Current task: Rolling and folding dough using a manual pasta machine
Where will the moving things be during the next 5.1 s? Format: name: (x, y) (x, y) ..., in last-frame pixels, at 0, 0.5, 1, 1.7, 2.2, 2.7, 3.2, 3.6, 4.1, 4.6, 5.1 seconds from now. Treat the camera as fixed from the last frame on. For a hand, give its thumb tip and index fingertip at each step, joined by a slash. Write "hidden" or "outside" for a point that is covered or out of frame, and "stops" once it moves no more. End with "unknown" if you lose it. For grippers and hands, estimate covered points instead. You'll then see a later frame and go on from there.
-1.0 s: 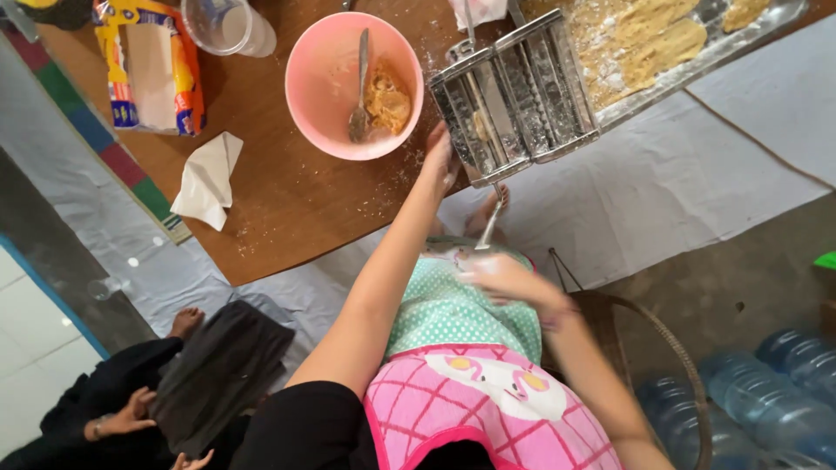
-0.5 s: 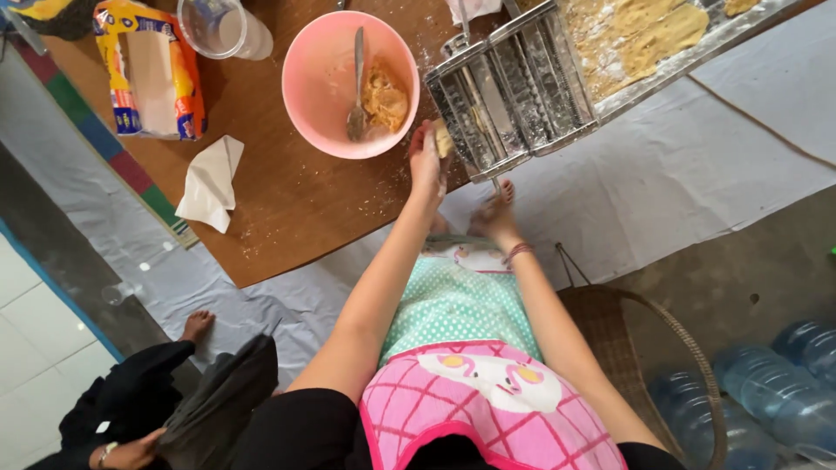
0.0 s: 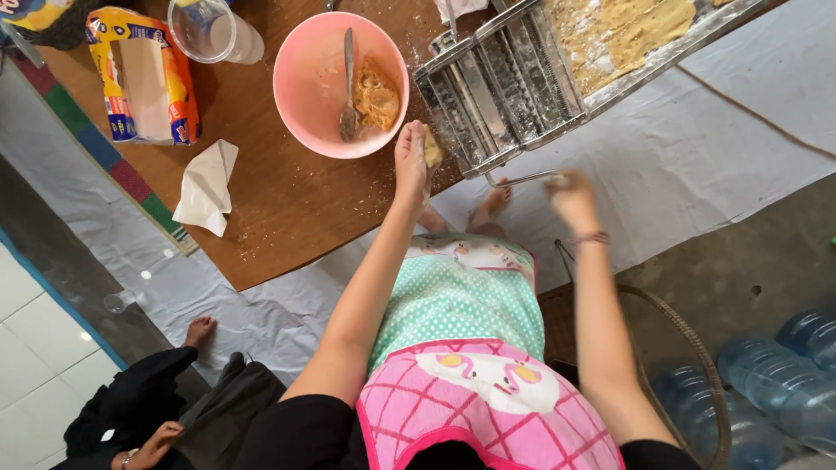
small piece of yellow dough: (431, 149) (464, 104) (452, 108) (446, 108) (454, 95) (432, 125) (439, 136) (455, 101) (451, 110) (452, 106) (446, 113)
metal pasta machine crank with white grip: (536, 178) (465, 220) (498, 186) (534, 173) (510, 215) (474, 198) (544, 168) (473, 193) (547, 176) (468, 213) (505, 184)
left hand: (415, 122)/(427, 130) (453, 74)/(461, 88) (427, 90)/(435, 103) (435, 117)/(431, 118) (432, 97)/(436, 91) (414, 102)/(432, 115) (418, 102)/(436, 121) (448, 67)/(458, 82) (430, 91)/(441, 96) (440, 110)/(441, 106) (425, 108)/(435, 108)
right hand: (540, 185)/(549, 174) (439, 249)/(454, 270) (512, 193)/(511, 179) (538, 185)/(548, 178) (504, 250)/(508, 248) (472, 208)/(480, 203) (556, 185)/(569, 182) (458, 222)/(464, 226) (552, 196)/(565, 193) (443, 264)/(448, 266) (508, 189)/(518, 178)

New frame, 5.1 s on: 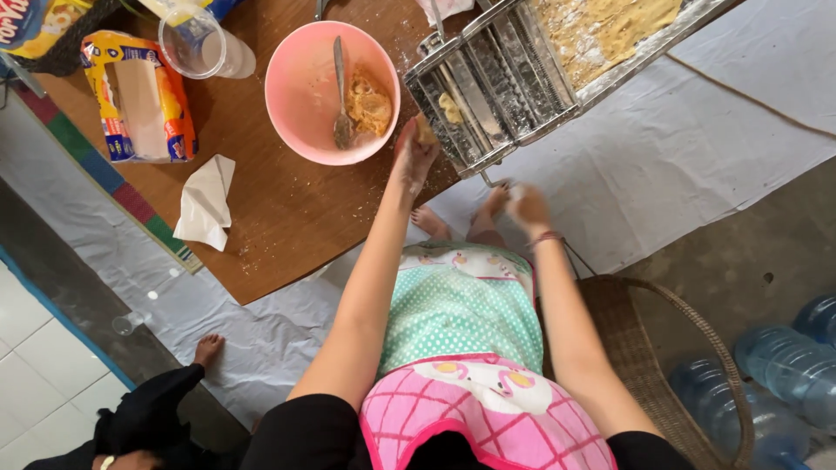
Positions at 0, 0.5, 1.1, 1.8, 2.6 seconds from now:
small piece of yellow dough: (435, 123) (424, 137) (420, 141) (417, 141) (451, 186)
metal pasta machine crank with white grip: (499, 189) (505, 216) (465, 208) (517, 209) (548, 167)
left hand: (414, 119)/(425, 119) (411, 118)/(422, 122) (410, 121)/(420, 123) (424, 140)/(411, 137) (444, 187)/(437, 176)
right hand: (503, 194)/(512, 183) (491, 262)/(502, 260) (458, 243)/(462, 247) (513, 230)/(523, 227) (508, 184)/(486, 173)

